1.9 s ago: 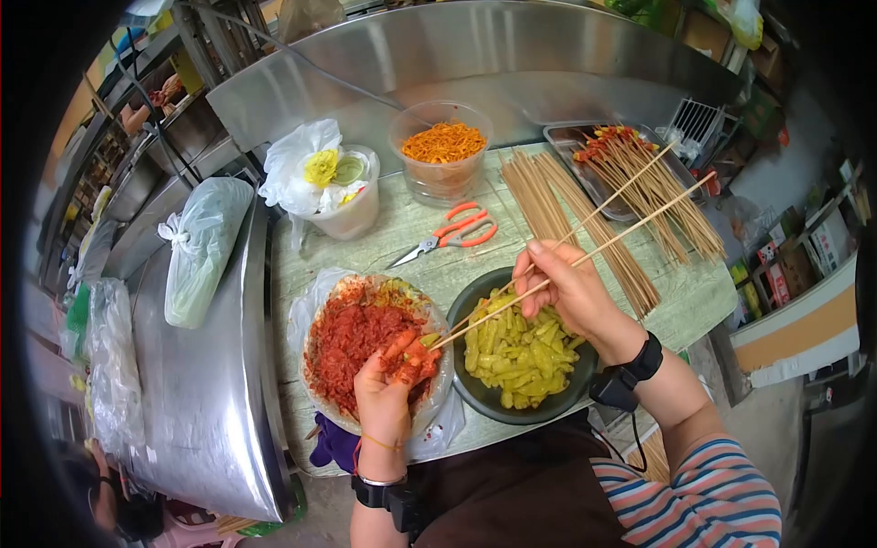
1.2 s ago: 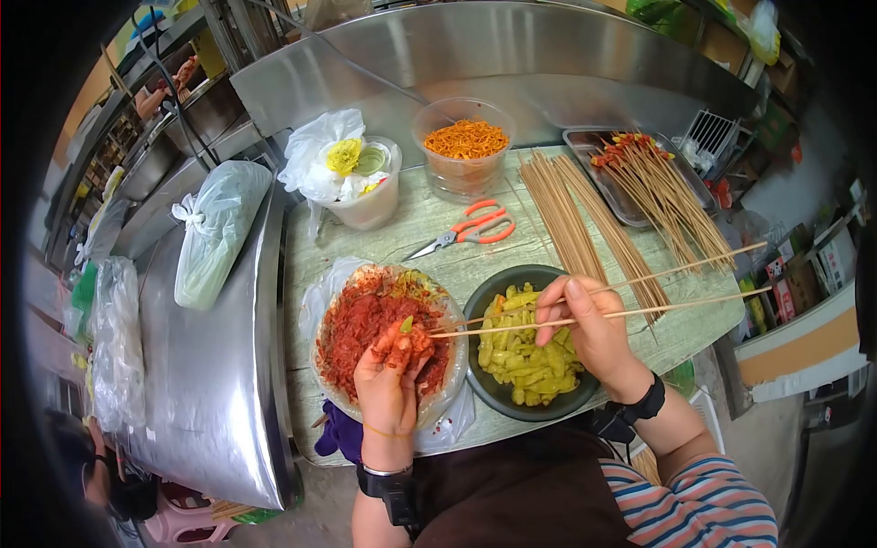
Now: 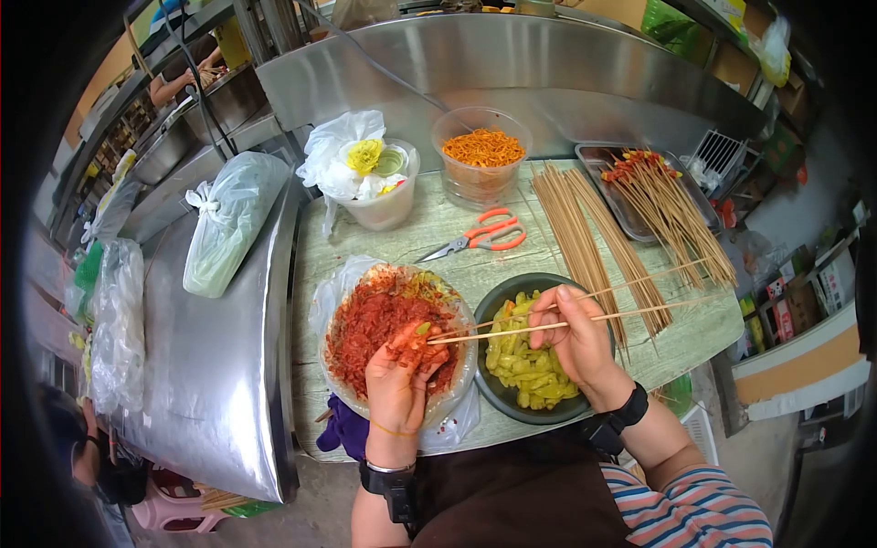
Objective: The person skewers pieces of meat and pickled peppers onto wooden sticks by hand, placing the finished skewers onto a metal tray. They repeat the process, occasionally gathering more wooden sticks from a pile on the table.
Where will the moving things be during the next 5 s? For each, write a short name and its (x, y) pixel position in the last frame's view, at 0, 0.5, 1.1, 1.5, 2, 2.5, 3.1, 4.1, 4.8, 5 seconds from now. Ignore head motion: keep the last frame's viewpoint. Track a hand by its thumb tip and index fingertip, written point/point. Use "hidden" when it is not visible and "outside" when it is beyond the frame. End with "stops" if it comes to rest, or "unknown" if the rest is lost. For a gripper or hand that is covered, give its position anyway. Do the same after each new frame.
pair of wooden skewers: (575, 310) (555, 411) (544, 454) (580, 339) (665, 225) hidden hidden hidden hidden hidden
pair of wooden skewers: hidden hidden hidden hidden hidden hidden (638, 207) (658, 341) stops
piece of red marinated meat: (417, 348) (407, 342) (409, 340) (442, 318) (633, 171) hidden hidden hidden hidden hidden
left hand: (415, 345)/(418, 324) (407, 344)/(401, 322) (409, 343)/(407, 323) (390, 347)/(381, 317) (434, 346)/(424, 319) (403, 350)/(394, 317) (404, 356)/(398, 324) (415, 380)/(413, 363) (414, 341)/(413, 330) (388, 337)/(393, 334)
right hand: (566, 290)/(540, 309) (517, 393)/(501, 382) (464, 405)/(459, 389) (572, 339)/(554, 337) (669, 200)/(657, 198) (602, 257)/(610, 257) (635, 230)/(633, 238) (611, 343)/(602, 355) (613, 348)/(604, 363) (611, 348)/(601, 362)

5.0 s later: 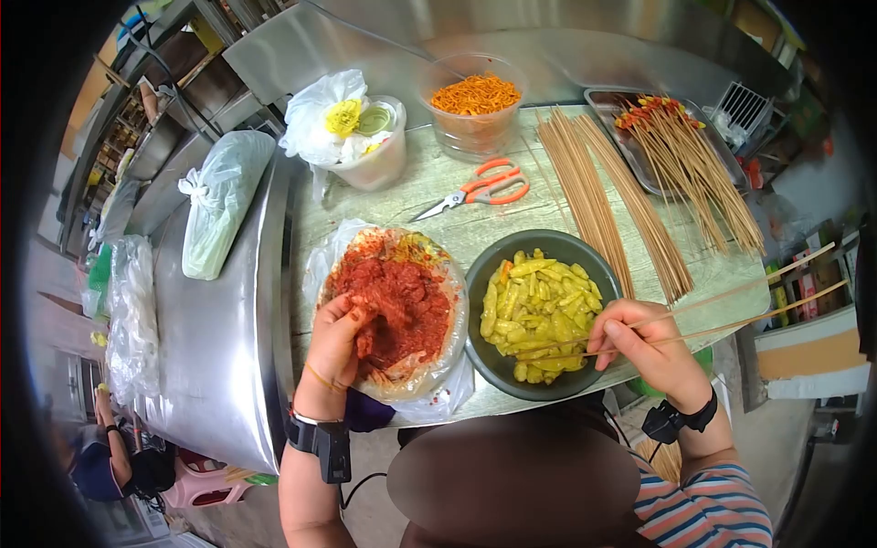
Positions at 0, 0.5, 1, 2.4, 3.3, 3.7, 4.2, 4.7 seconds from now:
pair of wooden skewers: (677, 325) (683, 325) (704, 313) (717, 301) (660, 321) (694, 317) (712, 348) (719, 343)
piece of red marinated meat: (374, 310) (379, 318) (394, 327) (408, 316) stops
left hand: (370, 307)/(375, 304) (370, 322)/(379, 304) (386, 319)/(381, 306) (414, 313)/(419, 301) stops
right hand: (611, 325)/(600, 341) (622, 318)/(609, 335) (656, 296)/(629, 308) (691, 272)/(656, 290) (624, 298)/(583, 302) (636, 283)/(610, 297) (640, 310)/(619, 322) (648, 301)/(626, 311)

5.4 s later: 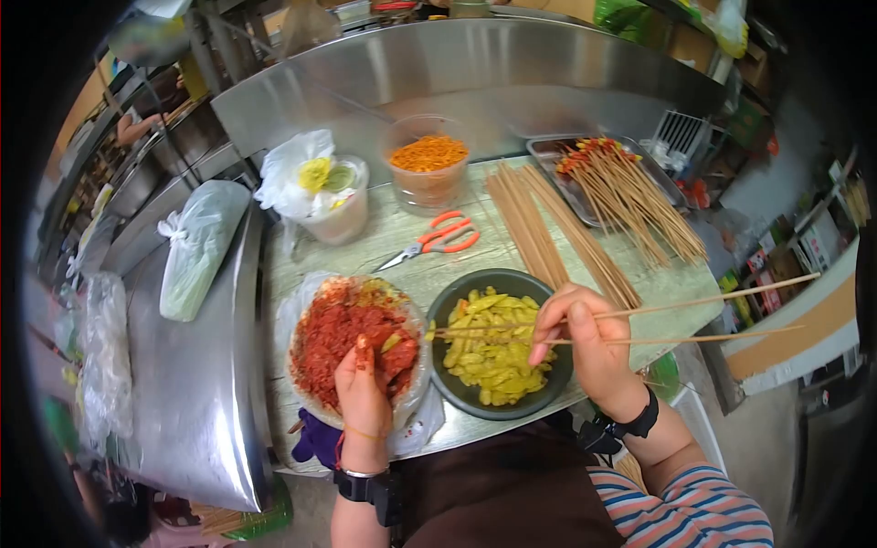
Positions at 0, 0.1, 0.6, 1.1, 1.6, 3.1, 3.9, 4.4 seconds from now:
pair of wooden skewers: (617, 327) (592, 339) (570, 343) (579, 339) (518, 267) (536, 262) (508, 437) (504, 448)
piece of red marinated meat: (384, 353) (379, 351) (378, 346) (388, 352) (395, 356) (362, 348) (348, 345) (354, 347)
green pickled pepper piece: (432, 332) (394, 342) (386, 345) (398, 340) (392, 346) hidden hidden hidden
left hand: (364, 343)/(386, 331) (357, 343)/(384, 330) (368, 343)/(388, 329) (392, 349)/(392, 333) (395, 357)/(396, 341) (357, 353)/(358, 333) (344, 349)/(342, 330) (353, 350)/(348, 331)
right hand: (576, 303)/(546, 325) (537, 319)/(510, 337) (503, 328)/(486, 342) (523, 320)/(502, 337) (507, 237)/(491, 264) (500, 256)/(482, 287) (431, 411)/(423, 396) (414, 398)/(408, 385)

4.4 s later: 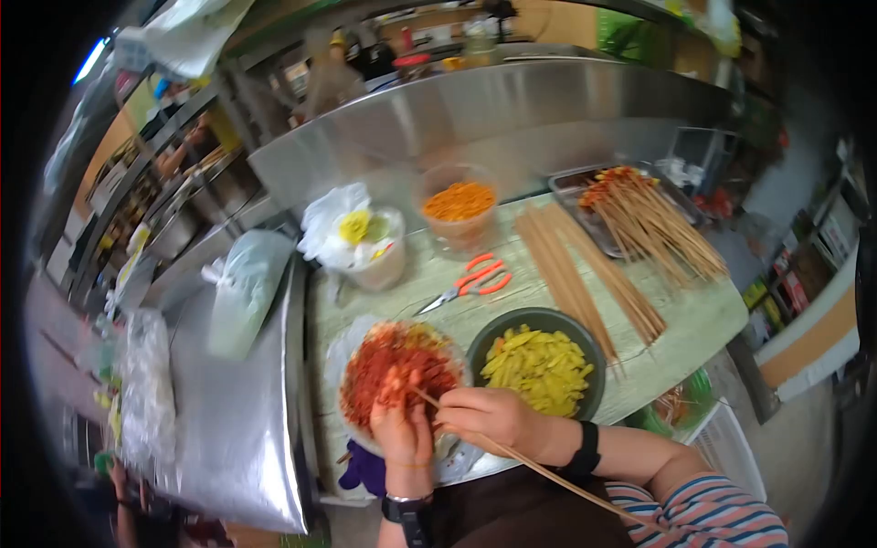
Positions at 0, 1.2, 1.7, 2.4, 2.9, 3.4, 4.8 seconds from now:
pair of wooden skewers: (537, 467) (535, 401) (530, 401) (530, 396) (541, 398) (539, 401) (528, 394)
piece of red marinated meat: (401, 385) (393, 381) (390, 384) (392, 378) (395, 380) (393, 382) (380, 384)
left hand: (401, 387)/(395, 371) (390, 383)/(376, 366) (392, 385)/(372, 370) (383, 385)/(370, 366) (385, 390)/(371, 368) (385, 391)/(375, 370) (379, 392)/(356, 373)
right hand: (458, 427)/(453, 417) (531, 391)/(513, 395) (535, 389)/(516, 392) (529, 387)/(511, 389) (533, 388)/(512, 390) (534, 388)/(514, 390) (544, 390)/(530, 398)

